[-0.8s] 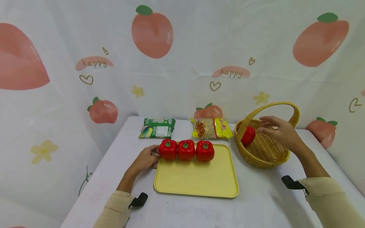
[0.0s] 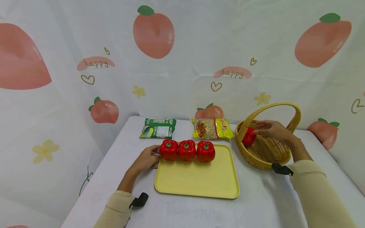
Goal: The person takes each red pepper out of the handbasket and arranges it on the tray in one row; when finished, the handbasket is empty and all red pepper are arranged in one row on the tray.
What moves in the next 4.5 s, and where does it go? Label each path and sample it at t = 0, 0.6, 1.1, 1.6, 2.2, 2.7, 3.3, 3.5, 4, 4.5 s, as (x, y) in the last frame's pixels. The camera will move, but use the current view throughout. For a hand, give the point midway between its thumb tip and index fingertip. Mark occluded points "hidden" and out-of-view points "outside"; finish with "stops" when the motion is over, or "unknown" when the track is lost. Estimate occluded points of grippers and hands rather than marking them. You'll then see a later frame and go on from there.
red bell pepper: (249, 137) (249, 137) (248, 137) (250, 135) (257, 135) (262, 137) (250, 141) (244, 142) (232, 142) (230, 145)
right hand: (254, 128) (251, 133) (251, 133) (252, 131) (261, 131) (267, 134) (253, 141) (247, 141) (235, 142) (232, 144)

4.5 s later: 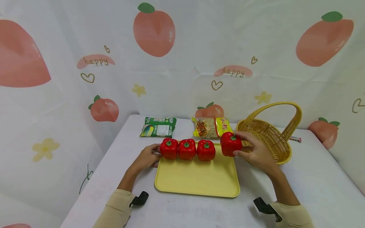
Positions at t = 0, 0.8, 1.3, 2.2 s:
red bell pepper: (230, 144) (228, 146) (226, 149) (225, 151)
right hand: (232, 143) (230, 146) (227, 149) (225, 151)

